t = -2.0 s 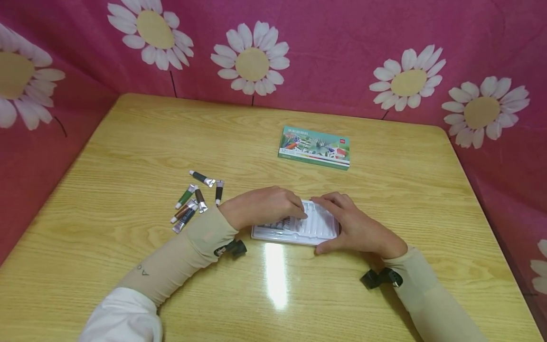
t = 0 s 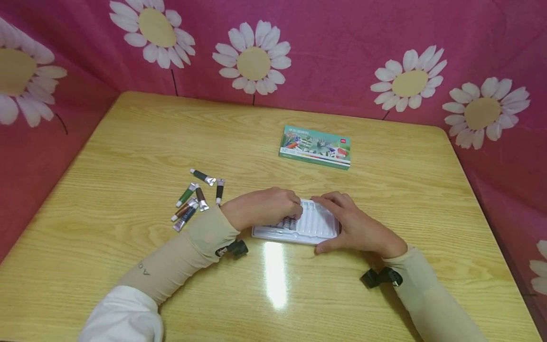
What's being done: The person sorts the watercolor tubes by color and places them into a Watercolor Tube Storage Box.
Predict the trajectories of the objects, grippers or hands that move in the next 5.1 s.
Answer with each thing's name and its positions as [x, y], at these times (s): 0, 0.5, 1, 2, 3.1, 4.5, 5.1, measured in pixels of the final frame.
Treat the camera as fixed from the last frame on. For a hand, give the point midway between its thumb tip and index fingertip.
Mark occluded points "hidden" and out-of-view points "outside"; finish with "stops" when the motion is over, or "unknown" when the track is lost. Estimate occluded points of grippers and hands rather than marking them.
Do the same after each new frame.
left hand: [298, 215] [298, 216] [298, 215] [274, 185] [236, 162] [213, 169] [203, 172]

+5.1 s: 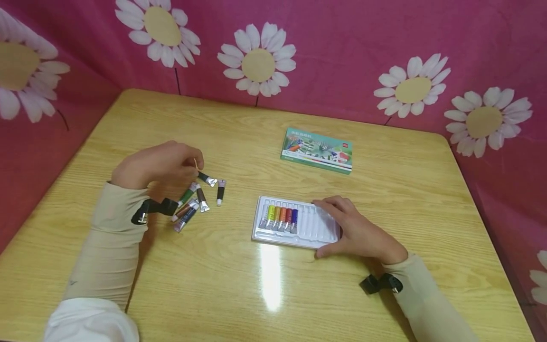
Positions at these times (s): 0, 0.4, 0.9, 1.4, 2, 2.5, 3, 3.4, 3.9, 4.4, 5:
dark navy paint tube: [186, 218] [186, 218] [186, 218] [186, 218] [186, 221] [190, 218] [232, 196] [250, 195] [279, 192] [299, 200] [308, 212]
left hand: [205, 173] [198, 172] [202, 192] [204, 196] [204, 212] [211, 212] [245, 199] [263, 193] [289, 190] [307, 195] [314, 206]

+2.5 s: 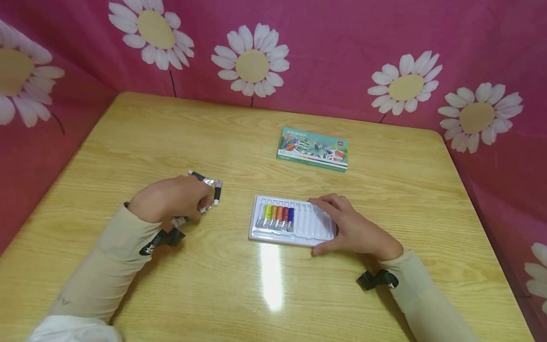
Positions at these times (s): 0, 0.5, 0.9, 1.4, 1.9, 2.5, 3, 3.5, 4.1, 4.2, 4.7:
dark navy paint tube: [185, 219] [227, 196] [245, 194] [274, 190] [294, 198] [302, 209] [298, 213] [299, 217] [297, 221] stops
left hand: [207, 213] [241, 199] [259, 193] [285, 189] [303, 193] [310, 205] [306, 209] [304, 209] [305, 208] [305, 208] [303, 212]

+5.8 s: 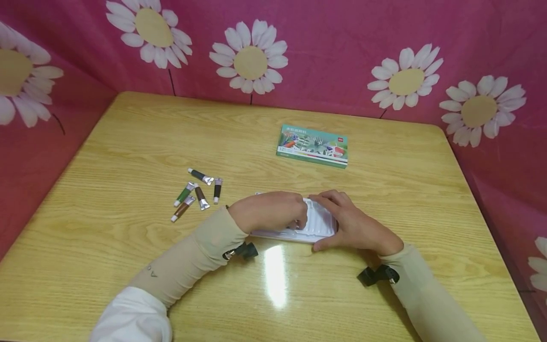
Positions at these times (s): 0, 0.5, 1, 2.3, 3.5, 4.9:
left hand: [298, 224] [301, 225] [300, 225] [298, 196] [235, 172] [194, 195]

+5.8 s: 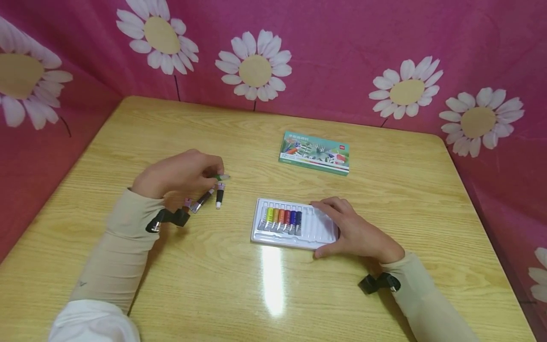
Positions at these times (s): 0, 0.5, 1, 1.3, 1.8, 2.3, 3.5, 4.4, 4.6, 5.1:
green paint tube: [218, 178] [239, 180] [270, 188] [285, 196] [302, 208] [306, 217] [305, 223] stops
left hand: [225, 185] [249, 189] [276, 197] [291, 203] [306, 210] [310, 215] [310, 221] stops

